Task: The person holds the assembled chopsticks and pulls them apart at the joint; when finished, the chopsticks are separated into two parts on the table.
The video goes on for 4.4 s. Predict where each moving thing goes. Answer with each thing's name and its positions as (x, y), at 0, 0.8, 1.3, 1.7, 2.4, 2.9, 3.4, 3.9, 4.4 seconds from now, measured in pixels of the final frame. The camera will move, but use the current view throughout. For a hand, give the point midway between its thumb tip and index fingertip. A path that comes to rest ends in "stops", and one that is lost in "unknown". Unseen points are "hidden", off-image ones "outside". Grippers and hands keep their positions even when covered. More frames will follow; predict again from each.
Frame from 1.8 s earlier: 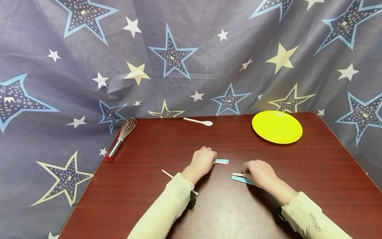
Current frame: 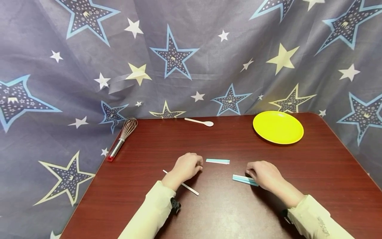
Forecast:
white detachable chopstick: (181, 183) (181, 182) (182, 184) (186, 180) (211, 176) (219, 180) (223, 181) stops
left hand: (198, 168) (174, 176) (172, 182) (175, 179) (198, 176) (210, 179) (216, 181) (217, 185) (218, 186)
right hand: (243, 173) (241, 173) (238, 173) (238, 173) (228, 168) (223, 178) (224, 185) stops

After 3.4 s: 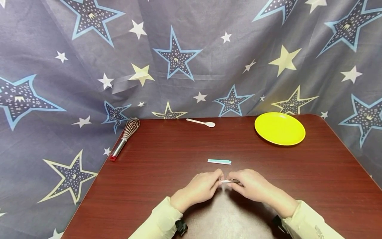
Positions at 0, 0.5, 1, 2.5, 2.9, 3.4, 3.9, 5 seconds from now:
white detachable chopstick: (225, 181) (226, 184) (226, 184) (209, 167) (209, 166) (213, 165) (220, 166) (224, 165)
left hand: (218, 181) (219, 185) (220, 186) (204, 167) (202, 167) (206, 165) (213, 165) (216, 164)
right hand: (225, 185) (226, 186) (226, 187) (241, 169) (241, 172) (245, 169) (244, 172) (242, 174)

